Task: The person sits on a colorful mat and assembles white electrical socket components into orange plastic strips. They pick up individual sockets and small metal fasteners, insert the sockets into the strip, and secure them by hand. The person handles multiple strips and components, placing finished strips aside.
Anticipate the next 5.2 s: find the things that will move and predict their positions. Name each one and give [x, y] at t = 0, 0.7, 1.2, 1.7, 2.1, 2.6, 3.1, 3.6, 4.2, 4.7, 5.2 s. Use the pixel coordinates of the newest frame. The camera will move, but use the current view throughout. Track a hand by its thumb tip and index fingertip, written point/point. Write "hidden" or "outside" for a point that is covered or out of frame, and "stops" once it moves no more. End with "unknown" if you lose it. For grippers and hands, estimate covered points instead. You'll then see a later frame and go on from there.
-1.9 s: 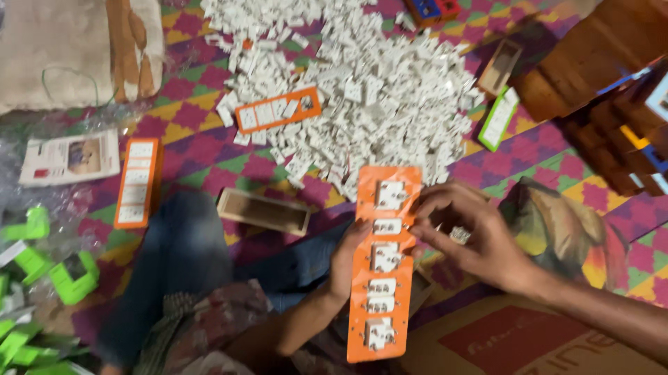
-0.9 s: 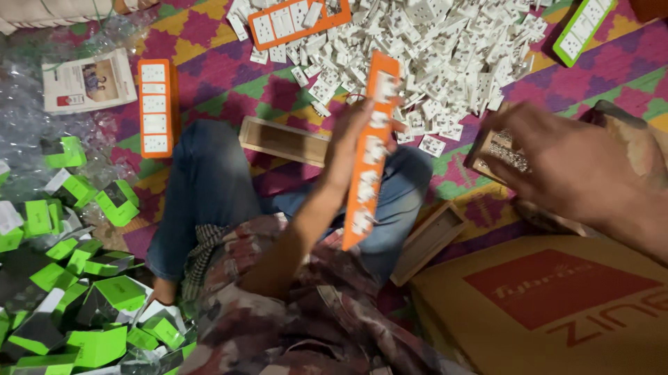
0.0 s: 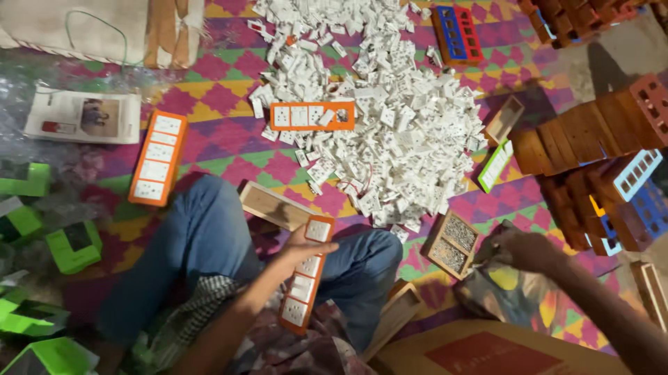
orange socket strip: [306, 274] [299, 263] [303, 259] [304, 250] [306, 248] [311, 248] [300, 255] [293, 264] [276, 312] [302, 354] [275, 317]
left hand: [332, 249]/[326, 230] [320, 244]/[317, 233] [326, 237]/[326, 222] [325, 239]/[325, 222] [326, 237]/[325, 223] [331, 238]/[328, 223] [325, 231]/[321, 211] [308, 242]/[292, 217] [256, 148]/[230, 128] [403, 184]/[394, 157] [284, 287]/[265, 260]
right hand: [487, 266]/[482, 253] [397, 220]/[403, 214] [449, 223]/[452, 224] [442, 227]/[443, 227] [440, 224]/[440, 226] [459, 222]/[467, 229] [465, 207]/[475, 203] [405, 146]/[403, 143] [380, 153]/[376, 148] [461, 219]/[457, 213] [426, 202]/[412, 192]

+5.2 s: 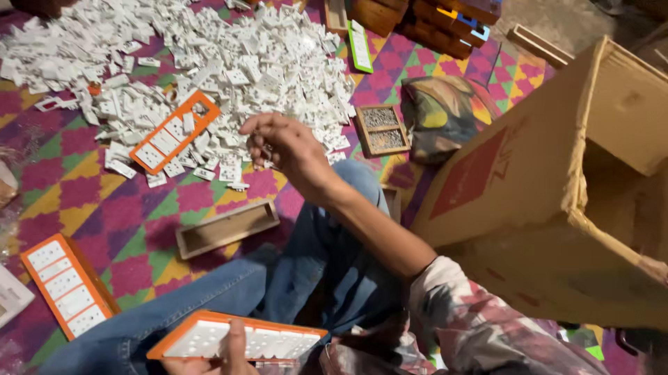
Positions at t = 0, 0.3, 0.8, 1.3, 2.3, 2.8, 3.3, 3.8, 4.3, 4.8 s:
orange socket strip: [242, 340] [208, 296] [222, 277] [218, 277] [230, 265] [235, 269] [232, 264] [231, 263] [231, 263] [229, 258]
left hand: [227, 310]/[187, 308] [192, 272]/[167, 266] [204, 246]/[199, 237] [203, 248]/[200, 243] [207, 240]/[209, 235] [214, 247]/[215, 242] [218, 246]/[214, 238] [218, 246]/[215, 240] [219, 245]/[215, 237] [229, 244]/[196, 232]
right hand: [264, 130]/[244, 132] [253, 163]/[239, 166] [246, 200]/[245, 200] [231, 225]/[232, 224] [239, 202]/[237, 202] [224, 232]/[221, 228] [229, 227]/[224, 227] [234, 228]/[227, 229] [233, 230]/[228, 231] [223, 229]/[228, 227]

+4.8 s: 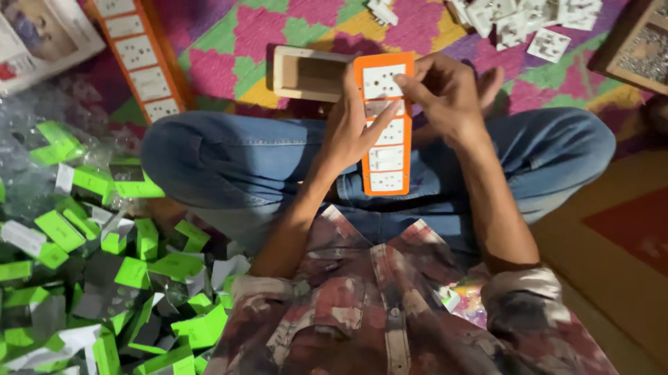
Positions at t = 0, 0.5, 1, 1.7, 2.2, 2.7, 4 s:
orange socket strip: [385, 125] [374, 117] [336, 104] [336, 102] [349, 113] [354, 119] [357, 119]
left hand: [395, 108]/[359, 61] [385, 115]/[372, 68] [330, 83]/[325, 44] [324, 79]/[340, 46] [342, 92]/[360, 68] [350, 92]/[351, 52] [364, 117]/[370, 66]
right hand: [398, 80]/[404, 78] [382, 83]/[376, 63] unknown

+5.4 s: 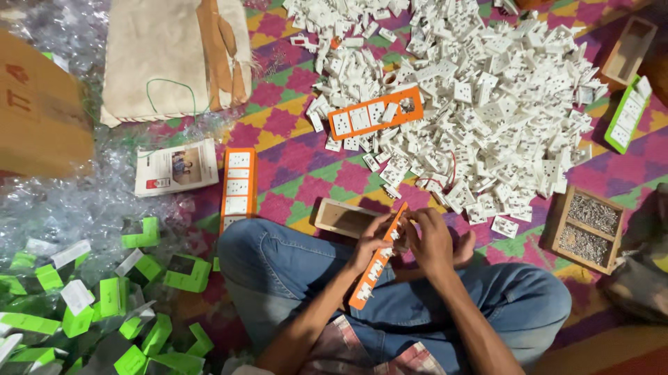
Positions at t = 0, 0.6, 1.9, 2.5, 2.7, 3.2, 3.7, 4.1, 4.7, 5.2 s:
right hand: [405, 222]/[409, 214] [404, 218]/[412, 211] [416, 209]/[418, 203] [415, 209]/[416, 205] [413, 213]/[417, 202] [415, 211]/[416, 203] [413, 211]/[414, 203] [414, 211]/[414, 204] [410, 215]/[413, 202] [410, 216]/[412, 202]

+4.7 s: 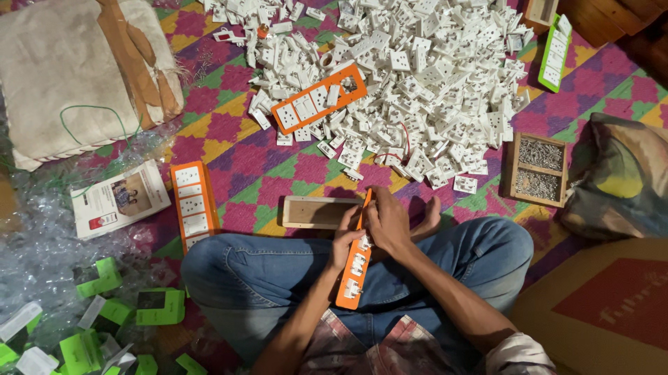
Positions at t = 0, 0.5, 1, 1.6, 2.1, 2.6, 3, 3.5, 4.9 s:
orange socket strip: [357, 251] [357, 250] [357, 253] [357, 253] [359, 253] [358, 252] [357, 251] [369, 234] [343, 224]
left hand: [360, 231]/[364, 205] [360, 233]/[364, 206] [362, 235]/[365, 207] [364, 239]/[365, 210] [364, 239]/[363, 210] [358, 238]/[361, 213] [353, 229]/[364, 213] [352, 225]/[380, 234] [327, 234]/[337, 202]
right hand: [371, 201]/[372, 188] [371, 202]/[371, 188] [371, 200]/[371, 191] [369, 205]/[369, 193] [372, 202]/[369, 192] [367, 209]/[369, 193] [370, 209]/[374, 196] [383, 195]/[388, 182] [382, 242]/[369, 202]

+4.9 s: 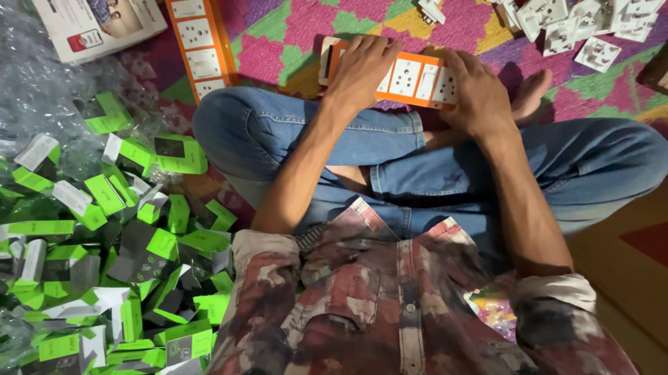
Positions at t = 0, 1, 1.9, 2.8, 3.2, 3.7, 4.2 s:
orange socket strip: [397, 76] [386, 73] [240, 40] [240, 39] [238, 43] [222, 20] outside
orange socket strip: [197, 40] [197, 40] [197, 40] [197, 40] [197, 40] [178, 45] [151, 22]
left hand: [371, 85]/[396, 41] [374, 78]/[398, 48] [269, 23]/[242, 6] [261, 30]/outside [254, 25]/outside [227, 7]/outside outside
right hand: [442, 111]/[444, 50] [427, 112]/[431, 47] [408, 112]/[418, 60] [405, 114]/[413, 68] [407, 116]/[410, 76] [407, 116]/[408, 79] [410, 110]/[413, 70]

